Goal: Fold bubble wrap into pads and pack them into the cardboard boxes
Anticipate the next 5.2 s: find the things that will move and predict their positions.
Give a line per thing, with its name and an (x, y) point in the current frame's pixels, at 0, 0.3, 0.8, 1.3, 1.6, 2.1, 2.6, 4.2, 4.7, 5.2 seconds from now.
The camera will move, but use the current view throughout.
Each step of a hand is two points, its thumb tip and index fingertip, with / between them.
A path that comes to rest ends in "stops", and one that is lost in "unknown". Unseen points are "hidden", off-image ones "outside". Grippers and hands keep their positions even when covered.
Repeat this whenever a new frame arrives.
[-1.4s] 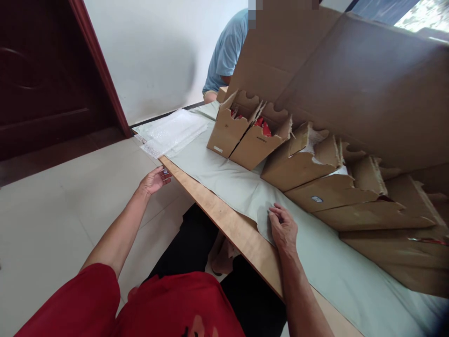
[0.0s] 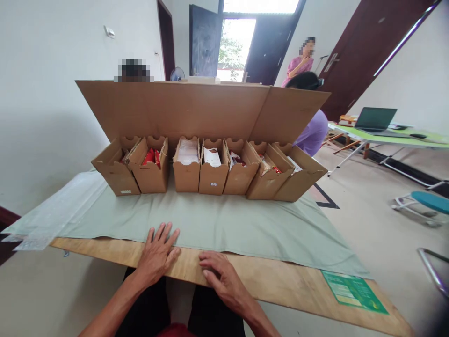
cardboard box with red snack packets: (150, 166) (150, 166) (150, 166) (169, 189) (210, 216) (194, 229) (178, 210) (254, 196) stops
small bubble wrap sheet: hidden hidden hidden hidden hidden hidden hidden (54, 216) (52, 214) (113, 232)
left hand: (176, 248)/(179, 231) (174, 256)/(180, 240) (172, 262)/(174, 245) (132, 249)/(132, 235) (166, 244)/(156, 218) (172, 251)/(165, 239) (172, 230)/(162, 218) (64, 213)/(63, 211) (56, 211)/(58, 212) (121, 208)/(117, 216)
right hand: (207, 272)/(199, 267) (202, 230)/(197, 229) (156, 169)/(150, 155) (185, 188)/(182, 191) (246, 216)/(246, 200) (228, 252)/(236, 228) (221, 243)/(234, 213) unknown

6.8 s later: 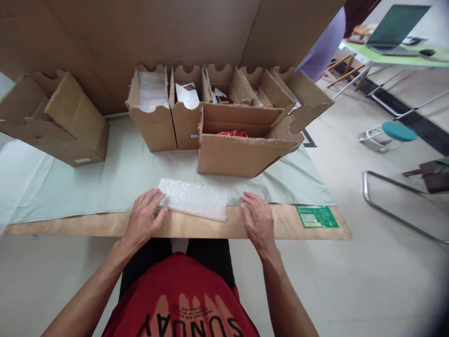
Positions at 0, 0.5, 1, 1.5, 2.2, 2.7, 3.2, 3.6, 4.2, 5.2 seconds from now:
small bubble wrap sheet: (194, 199) (194, 202) (199, 203) (176, 206) (162, 199) (160, 203) (163, 208) (160, 199) (166, 190) (167, 189)
left hand: (164, 206)/(167, 195) (172, 211)/(176, 202) (175, 204)/(183, 189) (157, 198)/(156, 199) (141, 219)/(144, 204) (145, 202)/(146, 191) (137, 185)/(138, 188) (139, 178)/(138, 180) (164, 185)/(164, 171) (155, 210)/(158, 192)
right hand: (241, 204)/(236, 199) (223, 217)/(221, 204) (221, 199)/(216, 198) (209, 198)/(203, 198) (208, 203)/(192, 196) (178, 199)/(172, 190) (182, 180)/(176, 178) (181, 176)/(175, 179) (171, 179)/(169, 167) (196, 202)/(190, 189)

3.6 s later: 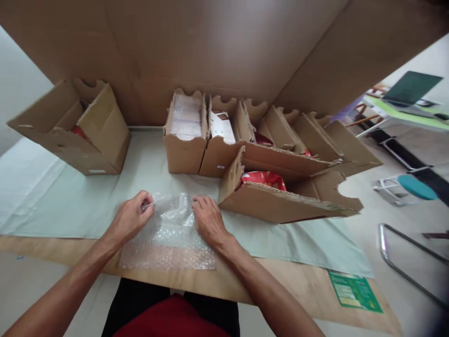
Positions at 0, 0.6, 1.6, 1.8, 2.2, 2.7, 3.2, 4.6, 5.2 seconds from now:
small bubble wrap sheet: (170, 234) (177, 222) (179, 221) (172, 223) (177, 221) (180, 221) (181, 216) (176, 221) (174, 221)
left hand: (152, 205)/(149, 206) (175, 216)/(178, 198) (161, 245)/(167, 223) (164, 258)/(170, 233) (158, 245)/(164, 227) (148, 226)/(145, 226) (144, 220)/(143, 222) (169, 233)/(172, 215) (177, 242)/(179, 221)
right hand: (196, 209)/(188, 209) (184, 209)/(184, 194) (210, 245)/(205, 227) (206, 267)/(200, 248) (208, 245)/(203, 247) (208, 250)/(208, 231) (211, 229)/(210, 216) (210, 220)/(211, 207) (195, 228)/(188, 222)

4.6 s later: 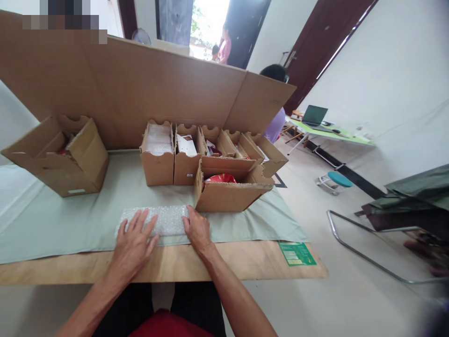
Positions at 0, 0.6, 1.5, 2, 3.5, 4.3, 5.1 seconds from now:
small bubble wrap sheet: (156, 222) (154, 223) (169, 241) (166, 227) (167, 234) (190, 255) (241, 183)
left hand: (150, 232)/(152, 217) (158, 241)/(159, 223) (150, 273)/(169, 249) (153, 243)/(156, 242) (156, 233)/(157, 224) (180, 258)/(188, 242) (212, 194)/(219, 195)
right hand: (185, 218)/(186, 207) (173, 225)/(167, 222) (184, 243)/(187, 225) (185, 237)/(188, 222) (173, 233)/(172, 221) (195, 252)/(194, 248) (242, 179)/(240, 179)

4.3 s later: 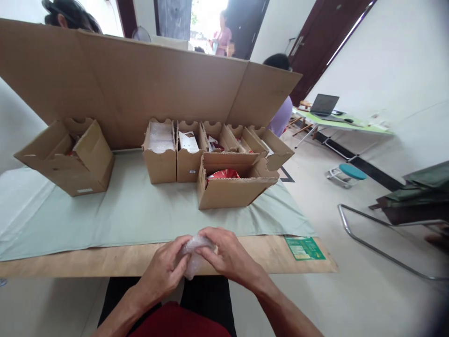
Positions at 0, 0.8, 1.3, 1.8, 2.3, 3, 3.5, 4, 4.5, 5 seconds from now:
cardboard box with red snack packets: (234, 183) (233, 179) (236, 179) (238, 181) (214, 191) (81, 191) (95, 190) (95, 187) (127, 152) (123, 145)
small bubble wrap sheet: (194, 251) (245, 179) stops
left hand: (184, 254)/(192, 238) (215, 191)/(222, 191) (212, 193)/(203, 168) (214, 190)/(216, 173) (177, 211)/(182, 211) (94, 247)/(91, 225) (117, 227)/(46, 211) (125, 213)/(52, 217) (143, 172)/(103, 162) (88, 172)/(49, 150)
right hand: (199, 247)/(198, 243) (245, 175)/(244, 175) (284, 173)/(285, 167) (265, 189)/(263, 180) (257, 190)/(254, 193) (153, 160)/(143, 145) unknown

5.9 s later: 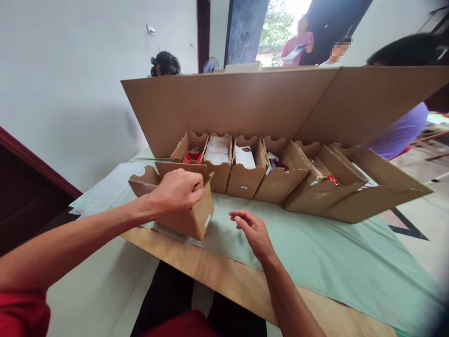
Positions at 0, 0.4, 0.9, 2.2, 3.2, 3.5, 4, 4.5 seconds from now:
cardboard box with red and white packets: (177, 201) (207, 217) (227, 214) (270, 204) (260, 206) stops
long bubble wrap sheet: hidden hidden hidden (111, 186) (213, 234) (223, 249) (229, 245) (208, 251)
left hand: (198, 190)/(196, 196) (171, 176)/(168, 163) (190, 218)/(193, 203) (113, 190)/(104, 199) (177, 222)/(180, 217) (186, 245)/(185, 238) (192, 235)/(192, 239) (188, 219)/(184, 220)
right hand: (233, 216)/(229, 214) (254, 241)/(249, 225) (247, 243)/(250, 227) (273, 240)/(278, 239) (247, 262)/(252, 248) (277, 265)/(271, 259) (285, 286)/(275, 278) (319, 299)/(309, 283)

